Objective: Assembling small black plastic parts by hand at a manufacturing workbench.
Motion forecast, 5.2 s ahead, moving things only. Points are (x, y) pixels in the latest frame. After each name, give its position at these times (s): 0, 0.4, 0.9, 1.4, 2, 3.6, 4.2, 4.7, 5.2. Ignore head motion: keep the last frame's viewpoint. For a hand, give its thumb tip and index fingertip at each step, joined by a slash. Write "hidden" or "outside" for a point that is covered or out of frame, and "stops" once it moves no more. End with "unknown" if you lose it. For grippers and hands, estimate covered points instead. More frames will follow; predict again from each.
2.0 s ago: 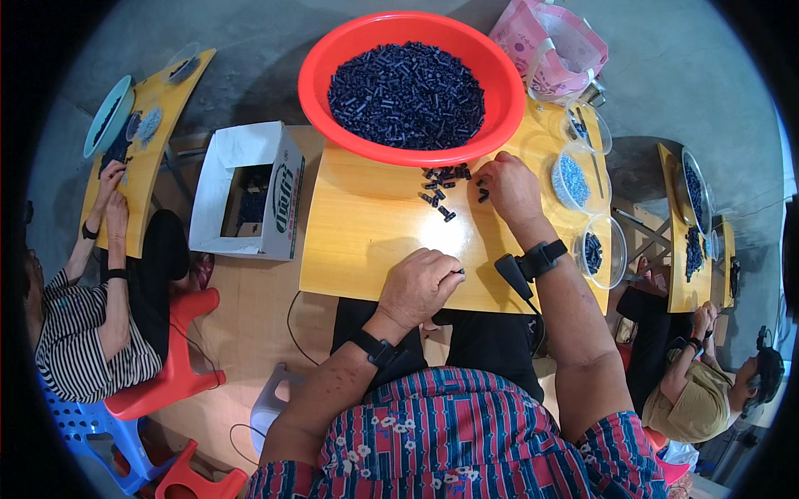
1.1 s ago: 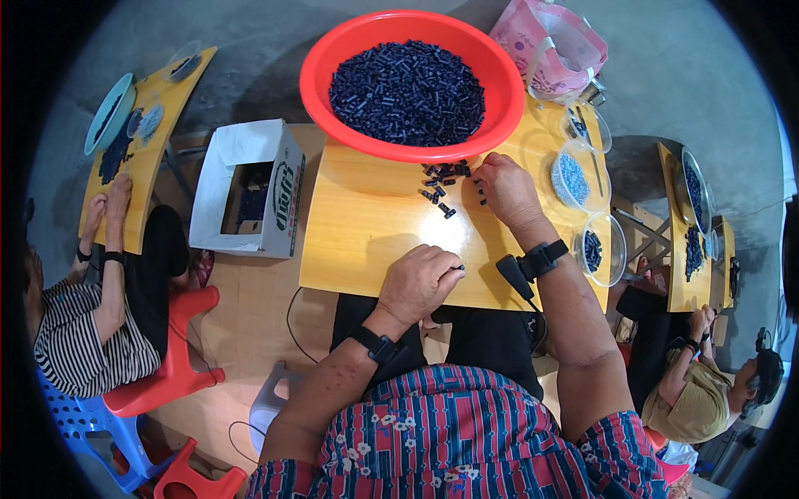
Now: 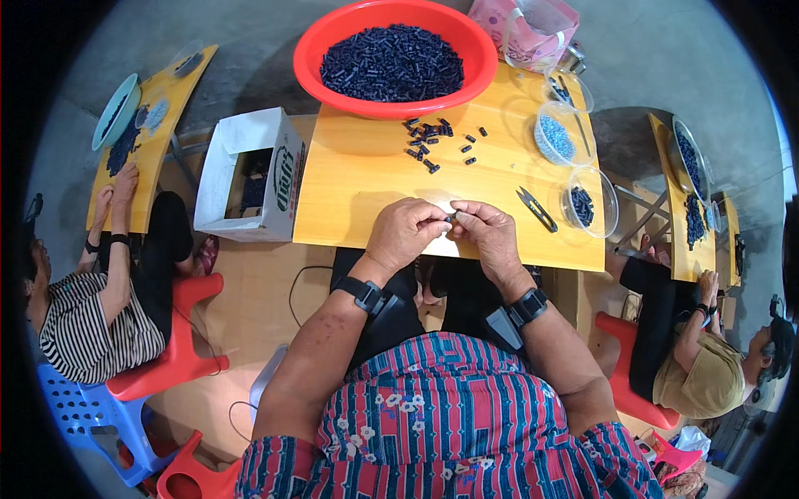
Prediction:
small black plastic part: (452, 217) (451, 218) (451, 218) (450, 219) hidden hidden hidden hidden (435, 229)
left hand: (443, 226)/(440, 220) (444, 226)/(442, 221) (444, 227)/(441, 221) (444, 227)/(441, 221) (442, 224)/(439, 219) (441, 240)/(440, 240) (444, 246)/(440, 229) (444, 245)/(436, 229) (428, 237)/(427, 236)
right hand: (457, 214)/(451, 207) (457, 215)/(449, 208) (456, 217)/(450, 210) (456, 218)/(448, 210) (452, 226)/(445, 211) (398, 212)/(398, 197) (393, 226)/(397, 202) (394, 227)/(398, 202) (450, 219)/(441, 202)

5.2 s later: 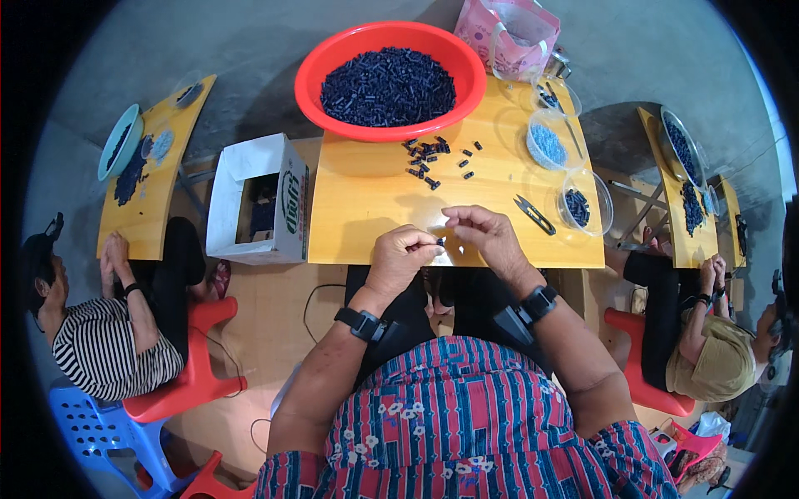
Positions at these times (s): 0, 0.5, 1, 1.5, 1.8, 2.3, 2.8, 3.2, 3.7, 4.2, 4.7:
small black plastic part: (441, 241) (448, 249) (573, 199) hidden hidden hidden hidden hidden hidden hidden hidden
small black plastic part: (436, 185) (436, 185) (436, 185) (436, 185) (436, 185) (436, 185) (436, 185) (436, 185) (436, 185) (436, 185) (449, 217)
bunch of small black plastic parts: (421, 162) (421, 162) (421, 162) (421, 162) (421, 162) (441, 159) (454, 176) stops
left hand: (435, 249)/(434, 248) (446, 255)/(448, 258) (432, 247)/(437, 240) (409, 213)/(412, 187) (413, 183)/(410, 144) (442, 204)/(440, 167) (444, 224)/(441, 173) (443, 222)/(433, 174) stops
right hand: (455, 230)/(445, 215) (451, 264)/(445, 244) (567, 209)/(578, 193) (488, 212)/(483, 194) (477, 205)/(476, 182) (471, 206)/(475, 185) (469, 205)/(475, 186) (479, 203)/(484, 181) (500, 201)/(502, 195) (463, 213)/(462, 206) (452, 223)/(452, 218)

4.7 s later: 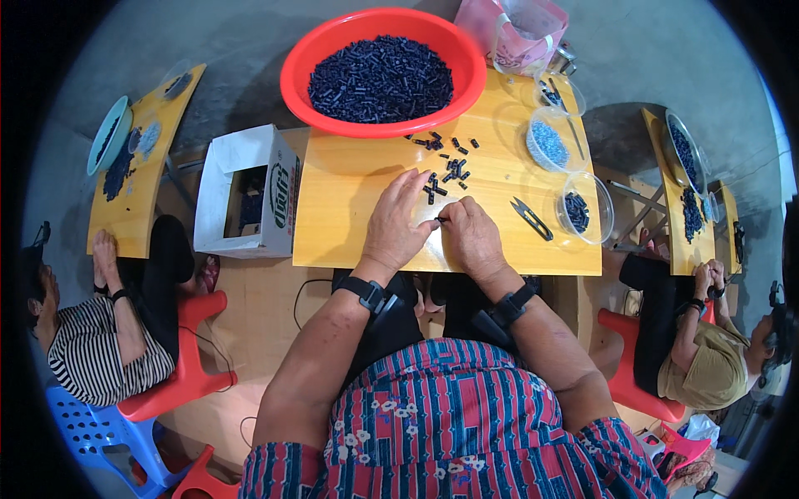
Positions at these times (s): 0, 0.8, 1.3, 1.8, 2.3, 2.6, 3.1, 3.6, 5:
small black plastic part: (441, 220) (446, 230) (448, 233) (453, 229) (449, 221) (446, 228) (440, 238) (433, 240) (428, 241)
left hand: (434, 223)/(426, 176) (436, 230)/(433, 222) (439, 231)/(435, 225) stops
right hand: (444, 224)/(445, 219) (445, 225)/(452, 220) (449, 227)/(449, 225) (499, 194)/(501, 189) (510, 177)/(505, 177) (507, 185)/(507, 186) (458, 224)/(455, 216) (455, 227)/(455, 210) (454, 239)/(452, 228)

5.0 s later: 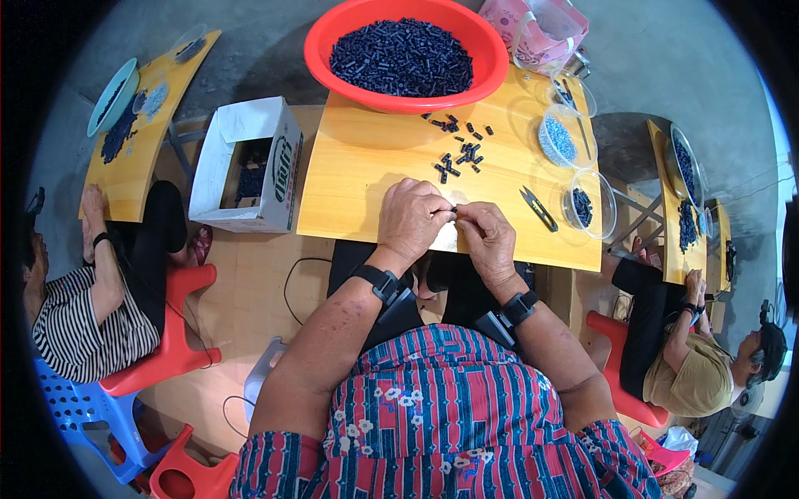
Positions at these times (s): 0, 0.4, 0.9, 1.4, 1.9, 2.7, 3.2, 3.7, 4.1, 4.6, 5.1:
right hand: (461, 222)/(461, 211) (460, 221)/(461, 216) (480, 176)/(484, 171) (496, 177)/(497, 173) (484, 179)/(486, 173) (460, 214)/(460, 210) (459, 208)/(458, 202) (456, 207)/(453, 202) (457, 208)/(455, 204) (454, 208)/(451, 197) (467, 202)/(459, 197)

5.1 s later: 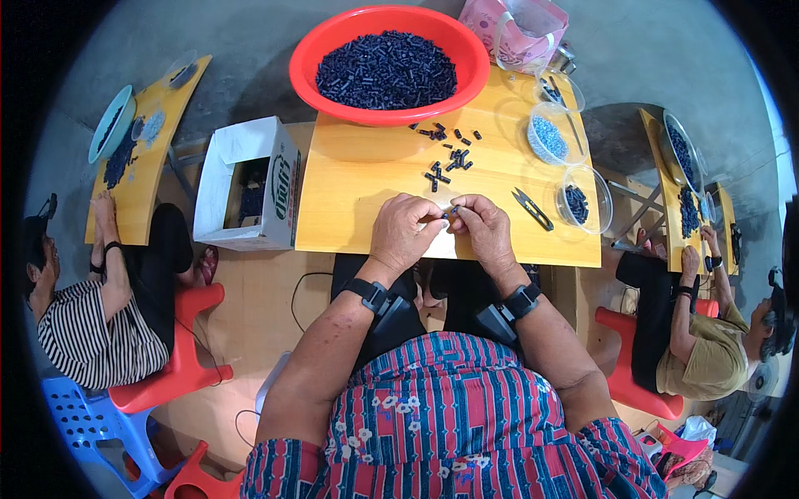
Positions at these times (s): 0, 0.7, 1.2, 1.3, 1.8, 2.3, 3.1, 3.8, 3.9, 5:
left hand: (442, 223)/(435, 219) (442, 225)/(437, 221) (444, 223)/(436, 223) (443, 225)/(437, 222) (444, 226)/(436, 224) (444, 224)/(439, 219) (443, 230)/(439, 226) (446, 238)/(443, 220) (445, 239)/(441, 220) (441, 252)/(441, 232)
right hand: (460, 208)/(452, 204) (459, 213)/(451, 210) (455, 220)/(452, 209) (454, 224)/(451, 210) (452, 224)/(448, 214) (458, 221)/(454, 208) (455, 229)/(452, 221) (406, 222)/(406, 197) (396, 232)/(400, 200) (391, 247)/(399, 205)

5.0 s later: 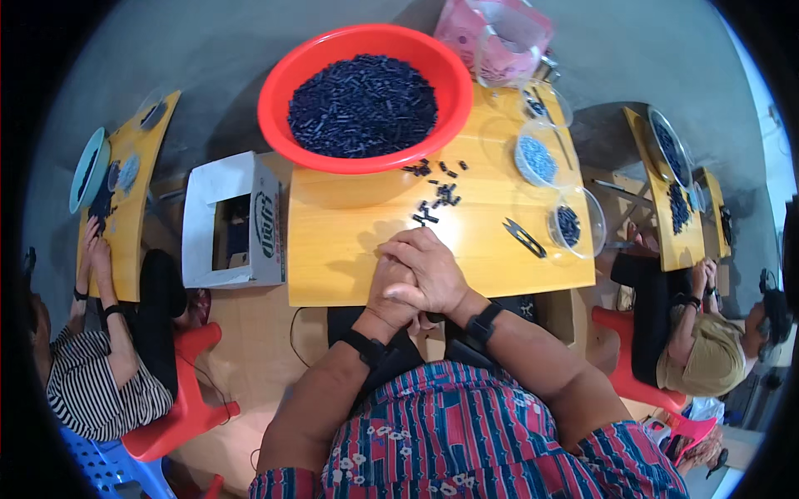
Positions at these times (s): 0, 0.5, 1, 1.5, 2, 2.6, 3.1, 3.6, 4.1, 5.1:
small black plastic part: hidden (434, 271) (457, 272) (565, 215) hidden hidden hidden hidden hidden hidden
small black plastic part: (432, 220) (432, 220) (432, 220) (432, 220) (432, 220) (449, 232) (438, 264) (440, 272) (444, 270) (433, 265)
thin metal pin tool: hidden hidden (445, 276) (405, 261) (405, 262) (408, 264) (418, 265) (421, 271) (425, 270) (415, 271)
left hand: (433, 286)/(431, 267) (428, 280)/(429, 278) (441, 277)/(445, 279) (409, 263)/(410, 259) (412, 262)/(410, 259) (413, 266)/(414, 260) (430, 267)/(428, 257) (431, 271)/(430, 262) (437, 271)/(433, 266) (426, 271)/(423, 265)
right hand: (383, 295)/(386, 248) (446, 286)/(440, 259) (458, 284)/(457, 263) (563, 225)/(571, 211) (438, 222)/(438, 214) (453, 231)/(455, 224) (440, 262)/(442, 252) (442, 267)/(441, 265) (443, 267)/(437, 264) (526, 168)/(520, 149)

